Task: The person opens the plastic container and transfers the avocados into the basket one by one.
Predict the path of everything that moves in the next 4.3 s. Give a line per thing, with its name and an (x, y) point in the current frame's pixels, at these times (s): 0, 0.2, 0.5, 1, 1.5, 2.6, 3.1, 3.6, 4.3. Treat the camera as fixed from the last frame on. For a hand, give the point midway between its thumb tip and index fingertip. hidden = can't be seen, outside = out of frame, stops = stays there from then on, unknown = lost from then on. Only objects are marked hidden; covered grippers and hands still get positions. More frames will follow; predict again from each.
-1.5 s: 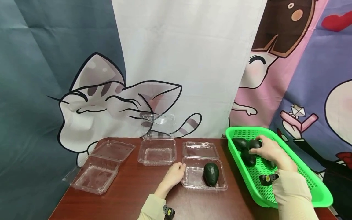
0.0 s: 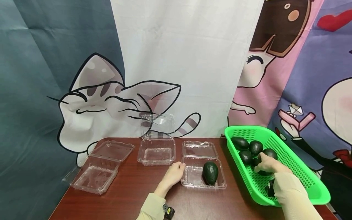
dark green avocado: (210, 173) (210, 173) (210, 173) (210, 173) (210, 173) (201, 171) (198, 172) (200, 171) (211, 162)
right hand: (256, 165) (255, 157) (255, 150) (245, 146) (220, 155) (199, 170) (195, 171) (197, 170) (207, 161)

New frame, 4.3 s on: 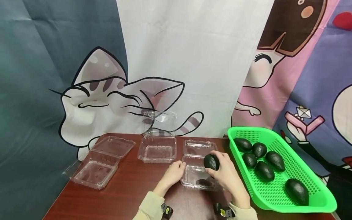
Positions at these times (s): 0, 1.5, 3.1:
dark green avocado: (212, 163) (267, 172) (268, 192)
right hand: (208, 161) (261, 175) (253, 179)

